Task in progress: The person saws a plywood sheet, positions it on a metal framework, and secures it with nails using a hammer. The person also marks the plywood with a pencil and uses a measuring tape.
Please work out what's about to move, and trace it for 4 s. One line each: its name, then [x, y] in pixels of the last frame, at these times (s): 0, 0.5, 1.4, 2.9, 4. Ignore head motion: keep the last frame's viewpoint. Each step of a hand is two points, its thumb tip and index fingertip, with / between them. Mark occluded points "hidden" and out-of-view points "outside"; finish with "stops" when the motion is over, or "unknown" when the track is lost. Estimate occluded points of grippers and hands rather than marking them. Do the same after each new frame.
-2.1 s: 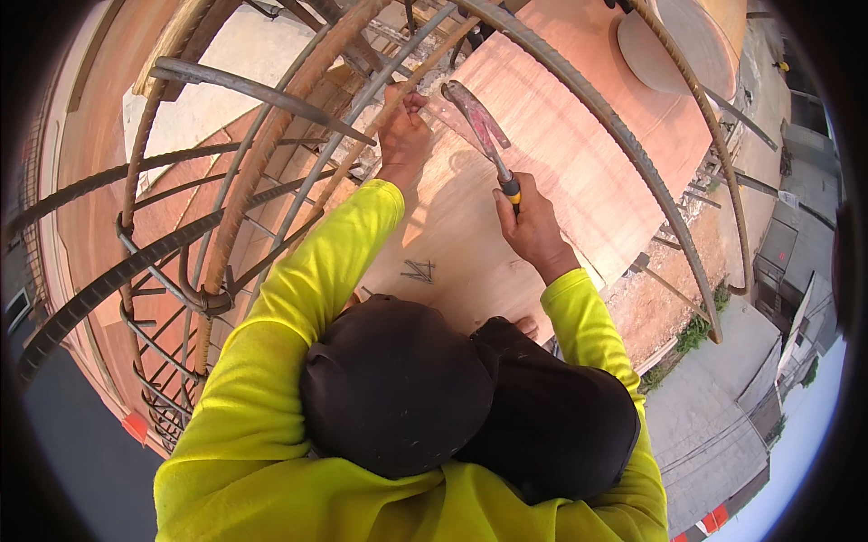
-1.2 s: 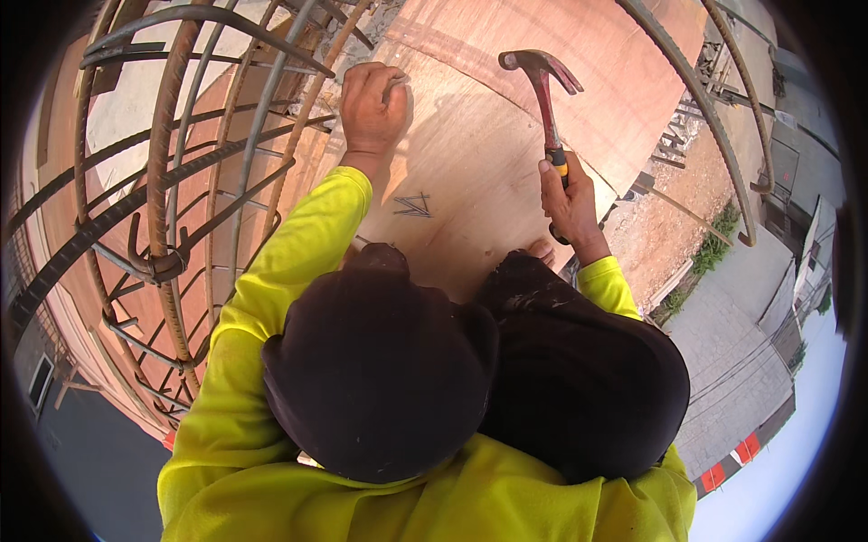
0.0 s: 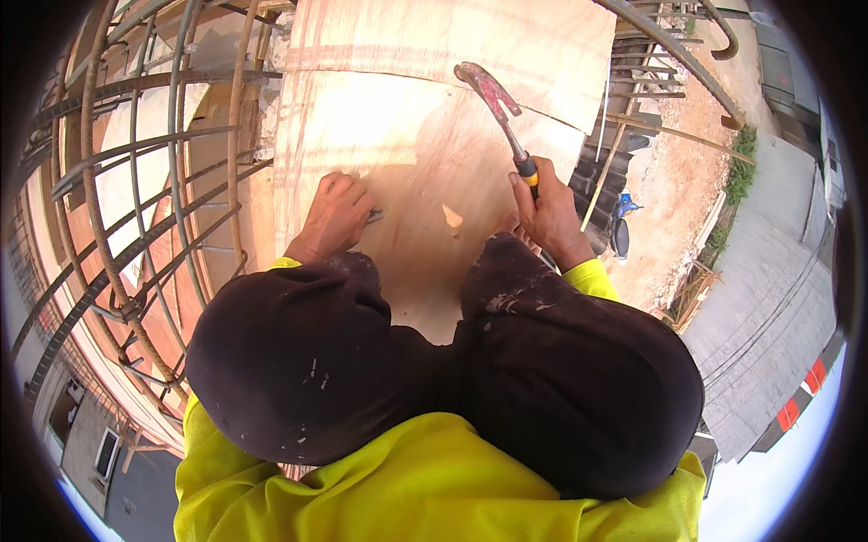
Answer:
red claw hammer with yellow-black grip: [511, 135] [513, 130] [515, 149] [516, 96] [511, 97]
steel nail: [369, 213] [354, 145] [442, 63] [458, 66] [454, 73]
left hand: [365, 211]/[370, 206] [354, 159]/[352, 150] [441, 67]/[438, 60] [455, 71]/[449, 68] [449, 77]/[448, 76]
right hand: [514, 175]/[527, 166] [516, 169]/[528, 167] [516, 187]/[525, 187] [525, 142]/[531, 116] [524, 140]/[531, 117]

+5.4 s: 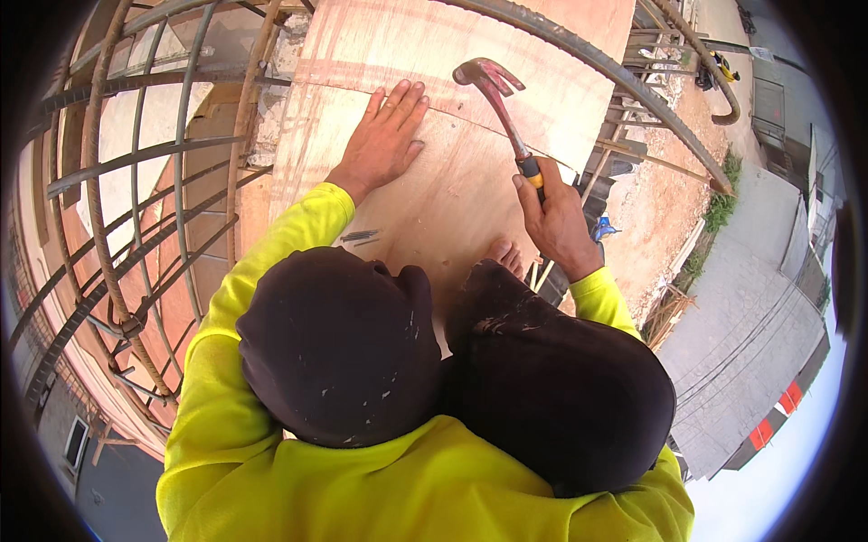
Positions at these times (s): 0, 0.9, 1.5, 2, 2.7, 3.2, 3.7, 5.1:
red claw hammer with yellow-black grip: [513, 135] [532, 157] [507, 158] [590, 221] [589, 224] [599, 213] [595, 222] [679, 10]
steel nail: hidden hidden [364, 217] [474, 121] [553, 145] [561, 147] [554, 149] [524, 51]
left hand: [418, 144]/[426, 98] [358, 231]/[359, 220] [366, 223]/[367, 212] [466, 120]/[471, 115] [552, 139]/[555, 135] [559, 146]/[561, 144] [553, 147]/[554, 146] [521, 51]/[519, 51]
right hand: [513, 181]/[525, 167] [524, 201]/[530, 191] [506, 197]/[521, 181] [573, 240]/[564, 247] [584, 237]/[573, 243] [588, 243]/[589, 234] [594, 232]/[581, 238] [677, 32]/[682, 20]

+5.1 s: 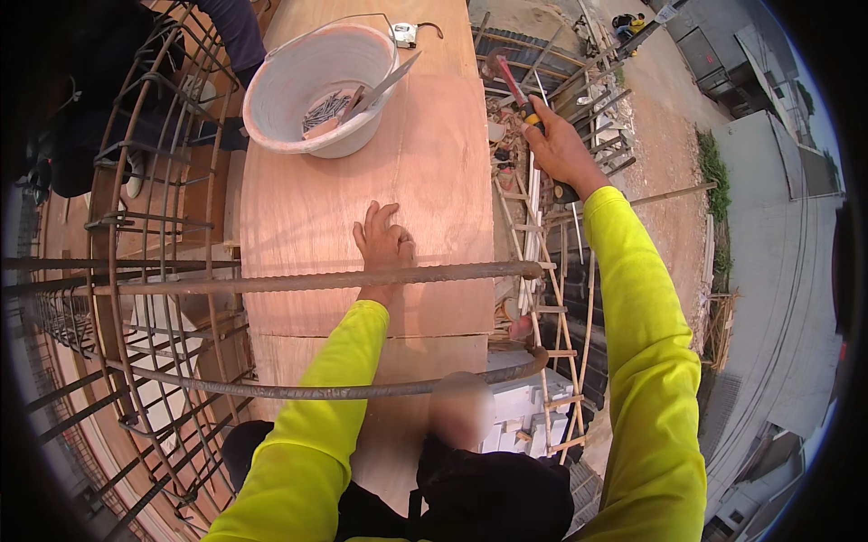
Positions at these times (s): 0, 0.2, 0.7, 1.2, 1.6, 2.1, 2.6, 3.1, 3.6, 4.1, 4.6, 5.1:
red claw hammer with yellow-black grip: [519, 95] [497, 60] [517, 84] [526, 369] [527, 358] [520, 350] [511, 350] [522, 349] [523, 345] [505, 349] [508, 349] [517, 359]
steel nail: [408, 241] [408, 246] [412, 248] [473, 317] [474, 312] [476, 313] [477, 313] [476, 314] [473, 320] hidden hidden hidden
left hand: [406, 242]/[405, 242] [407, 250]/[407, 252] [410, 254]/[410, 255] [469, 319]/[471, 314] [473, 315]/[475, 309] [474, 317]/[475, 311] [474, 317]/[473, 314] [472, 317]/[472, 315] [446, 313]/[440, 277] [442, 314]/[440, 277] [415, 304]/[433, 281] [355, 394]/[352, 388]
right hand: [526, 127]/[531, 101] [500, 99]/[507, 71] [511, 113]/[520, 87] [516, 399]/[525, 382] [518, 395]/[534, 363] [515, 386]/[527, 351] [511, 387]/[524, 351] [512, 390]/[527, 354] [512, 387]/[526, 353] [505, 386]/[518, 353] [509, 381]/[517, 351] [510, 394]/[521, 363]

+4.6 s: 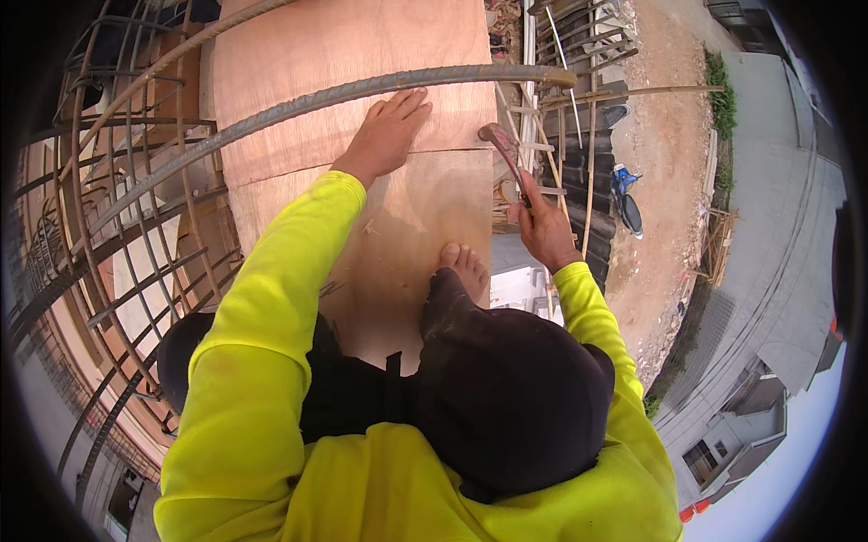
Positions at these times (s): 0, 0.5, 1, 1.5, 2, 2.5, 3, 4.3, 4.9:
red claw hammer with yellow-black grip: [515, 172] [526, 184] [515, 177] [478, 206] [450, 206] [425, 176] [427, 169] outside outside
small bunch of steel nails: [330, 287] [330, 287] [330, 287] [336, 285] [322, 264] [366, 208] [408, 209] outside [237, 10]
left hand: [407, 127]/[426, 101] [345, 239]/[342, 232] [322, 301]/[320, 279] [336, 294]/[332, 278] [318, 273]/[318, 263] [360, 215]/[366, 215] [408, 206]/[410, 206] outside [248, 9]/[251, 12]
right hand: [519, 211]/[525, 173] [522, 226]/[531, 189] [522, 212]/[526, 177] [485, 243]/[486, 209] [468, 243]/[461, 209] [423, 223]/[429, 204] [419, 215]/[427, 198] outside outside

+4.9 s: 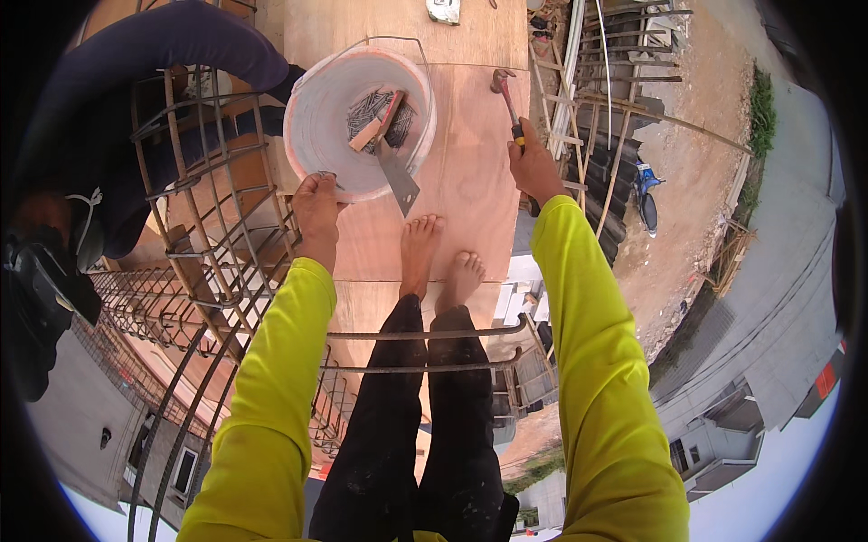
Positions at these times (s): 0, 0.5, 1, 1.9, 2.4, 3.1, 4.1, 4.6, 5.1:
red claw hammer with yellow-black grip: [511, 111] [508, 114] [507, 120] [495, 124] [533, 135] [540, 113] [535, 110] [549, 115] [518, 147]
small bunch of steel nails: [323, 180] [474, 280] [476, 121] [478, 58] [501, 66] [507, 72] hidden hidden hidden
left hand: [330, 172]/[334, 175] [471, 273]/[480, 267] [480, 125]/[480, 119] [479, 63]/[484, 59] [501, 71]/[505, 67] [509, 74]/[510, 71] [471, 122]/[470, 91] [466, 124]/[468, 94] [458, 124]/[456, 92]
right hand: [512, 144]/[526, 119] [507, 148]/[520, 119] [507, 158]/[518, 129] [488, 159]/[504, 138] [510, 165]/[523, 153] [535, 143]/[548, 129] [532, 141]/[543, 133] [537, 135]/[547, 128] [511, 178]/[522, 176]

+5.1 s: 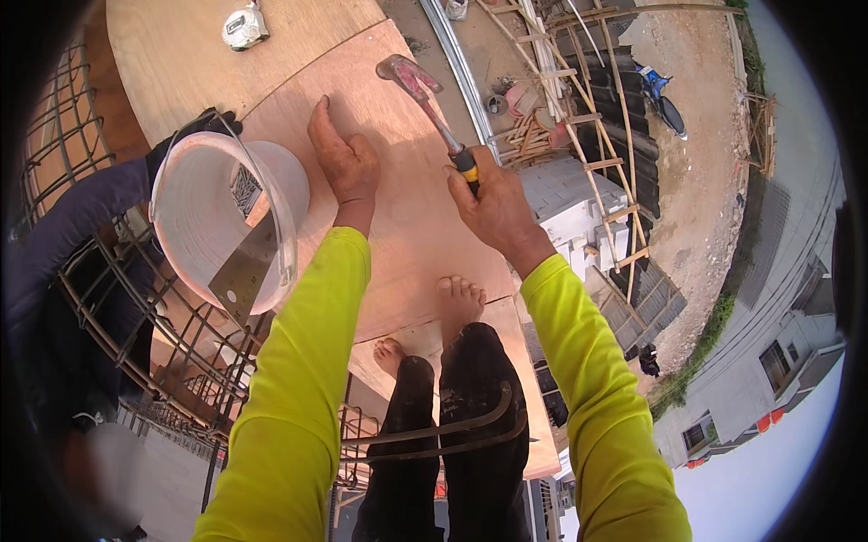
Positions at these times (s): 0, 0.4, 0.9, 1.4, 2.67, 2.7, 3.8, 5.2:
red claw hammer with yellow-black grip: [439, 125] [458, 272] [457, 263] [462, 268] [474, 267] [476, 254] [486, 289] [477, 276]
small bunch of steel nails: hidden [317, 163] [407, 183] [440, 184] hidden hidden hidden hidden
left hand: [352, 137]/[326, 102] [332, 160]/[317, 156] [409, 190]/[405, 182] [441, 188]/[444, 180] [445, 197]/[452, 190] [446, 196]/[453, 189] [410, 221]/[368, 174] [415, 238]/[372, 179]
right hand: [450, 171]/[467, 159] [468, 300]/[480, 287] [464, 295]/[474, 289] [463, 302]/[473, 290] [482, 297]/[497, 280] [483, 296]/[499, 279] [490, 284]/[504, 266] [496, 282]/[509, 268]

